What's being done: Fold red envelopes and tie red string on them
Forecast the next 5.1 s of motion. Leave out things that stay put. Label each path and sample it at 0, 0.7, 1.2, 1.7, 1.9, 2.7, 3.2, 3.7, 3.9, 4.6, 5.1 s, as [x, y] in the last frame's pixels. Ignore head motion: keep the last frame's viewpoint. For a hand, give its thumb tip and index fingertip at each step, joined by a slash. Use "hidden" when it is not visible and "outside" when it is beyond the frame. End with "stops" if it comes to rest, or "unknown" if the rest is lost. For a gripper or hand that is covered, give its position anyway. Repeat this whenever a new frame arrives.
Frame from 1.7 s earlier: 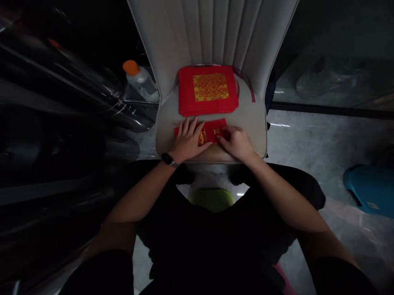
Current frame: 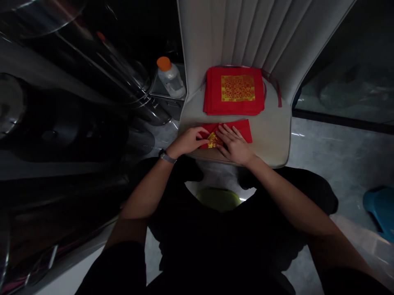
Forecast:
left hand: [210, 142]/[209, 135] [212, 148]/[218, 138] [209, 145]/[214, 140] [218, 144]/[215, 144] [224, 139]/[225, 128] [222, 139]/[230, 133] [223, 137]/[231, 128] [231, 147]/[232, 134] [231, 143]/[231, 135] [227, 144]/[227, 136] [226, 144]/[224, 137]
right hand: [218, 145]/[214, 132] [220, 145]/[218, 126] [240, 132]/[242, 123] [244, 126]/[244, 126] [244, 124]/[241, 123] [237, 137]/[234, 133] [236, 141]/[234, 138] [245, 125]/[249, 125] [248, 121]/[253, 124] [249, 122]/[250, 133] [252, 120]/[253, 133]

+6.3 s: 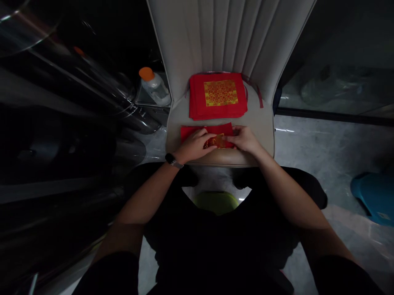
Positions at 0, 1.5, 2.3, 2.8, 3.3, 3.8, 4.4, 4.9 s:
left hand: [215, 147]/[216, 137] [216, 148]/[218, 139] [216, 148]/[219, 138] [216, 146]/[220, 136] [215, 146]/[220, 136] [215, 147]/[216, 132] [214, 147]/[211, 128] [214, 148]/[211, 127]
right hand: [221, 135]/[226, 136] [228, 154]/[220, 148] [232, 155]/[226, 147] [230, 159]/[223, 148] [241, 151]/[237, 148] [225, 161]/[222, 146] [217, 160]/[216, 140] [213, 155]/[213, 132]

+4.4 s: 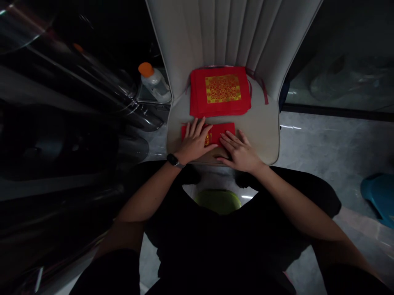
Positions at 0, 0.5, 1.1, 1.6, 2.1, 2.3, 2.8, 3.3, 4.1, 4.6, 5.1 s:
left hand: [215, 145]/[212, 125] [216, 147]/[212, 125] [215, 146]/[214, 126] [216, 147]/[213, 124] [207, 137]/[207, 130] [198, 128]/[203, 134] [198, 139]/[197, 132] [193, 149]/[198, 140] [208, 143]/[213, 136] [207, 143]/[213, 134] [207, 143]/[216, 135]
right hand: [218, 159]/[218, 138] [214, 154]/[214, 130] [244, 150]/[241, 139] [223, 140]/[228, 135] [219, 140]/[218, 137] [204, 145]/[205, 132] [199, 154]/[198, 133] [201, 152]/[199, 136] [228, 129]/[228, 124] [223, 141]/[216, 136] [225, 147]/[214, 143]

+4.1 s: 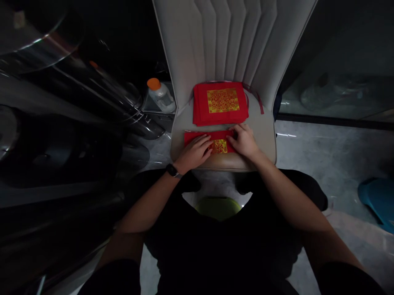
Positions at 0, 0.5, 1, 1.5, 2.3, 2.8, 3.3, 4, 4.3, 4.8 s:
left hand: [210, 149]/[214, 142] [210, 149]/[214, 141] [210, 149]/[217, 142] [214, 151]/[218, 141] [217, 151]/[219, 141] [216, 150]/[218, 136] [216, 150]/[214, 133] [213, 150]/[213, 142] [197, 137]/[200, 136] [204, 147]/[207, 138]
right hand: [228, 136]/[228, 131] [224, 147]/[218, 142] [226, 153]/[216, 149] [228, 154]/[217, 149] [233, 174]/[236, 149] [218, 165]/[215, 146] [222, 170]/[226, 148] [220, 147]/[220, 145] [198, 162]/[199, 147] [210, 148]/[205, 141]

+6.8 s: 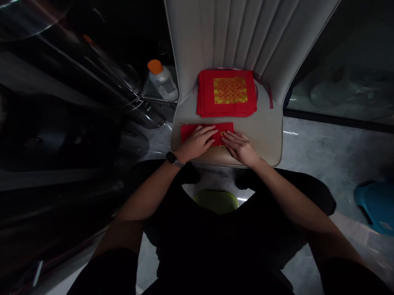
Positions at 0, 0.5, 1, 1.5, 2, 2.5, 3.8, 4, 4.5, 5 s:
folded red paper with gold foil pattern: [208, 134] [207, 135] [208, 134] [208, 134] [209, 134] [208, 134] [213, 138] [214, 138] [210, 139] [217, 140]
left hand: [214, 140]/[220, 133] [218, 146]/[220, 133] [216, 145]/[219, 130] [215, 144]/[216, 128] [215, 144]/[211, 124] [216, 144]/[211, 123] [203, 149]/[208, 140] [200, 148]/[207, 143] [203, 143]/[209, 136] [214, 152]/[218, 136]
right hand: [227, 146]/[219, 139] [229, 150]/[220, 139] [231, 162]/[232, 140] [219, 156]/[219, 137] [215, 157]/[216, 136] [238, 153]/[240, 136] [205, 147]/[206, 134] [202, 153]/[202, 135] [214, 141]/[212, 136] [235, 131]/[236, 129]

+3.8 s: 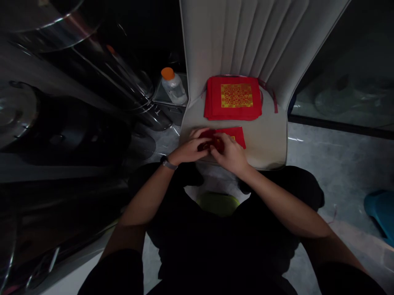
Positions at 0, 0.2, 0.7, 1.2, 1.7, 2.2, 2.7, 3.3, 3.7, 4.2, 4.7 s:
left hand: [209, 150]/[214, 141] [206, 149]/[213, 144] [210, 144]/[215, 138] [220, 153]/[224, 138] [224, 147]/[224, 135] [221, 147]/[229, 142] [233, 144]/[229, 139] [232, 145]/[228, 142] [227, 142]/[227, 134] [226, 143]/[231, 137] [225, 143]/[232, 135]
right hand: [212, 148]/[213, 135] [209, 152]/[209, 136] [221, 142]/[218, 138] [240, 133]/[242, 131] [243, 132]/[241, 131] [243, 138]/[236, 134] [243, 130]/[243, 131] [248, 120]/[246, 133] [240, 140]/[232, 135] [240, 146]/[231, 140] [241, 148]/[230, 142]

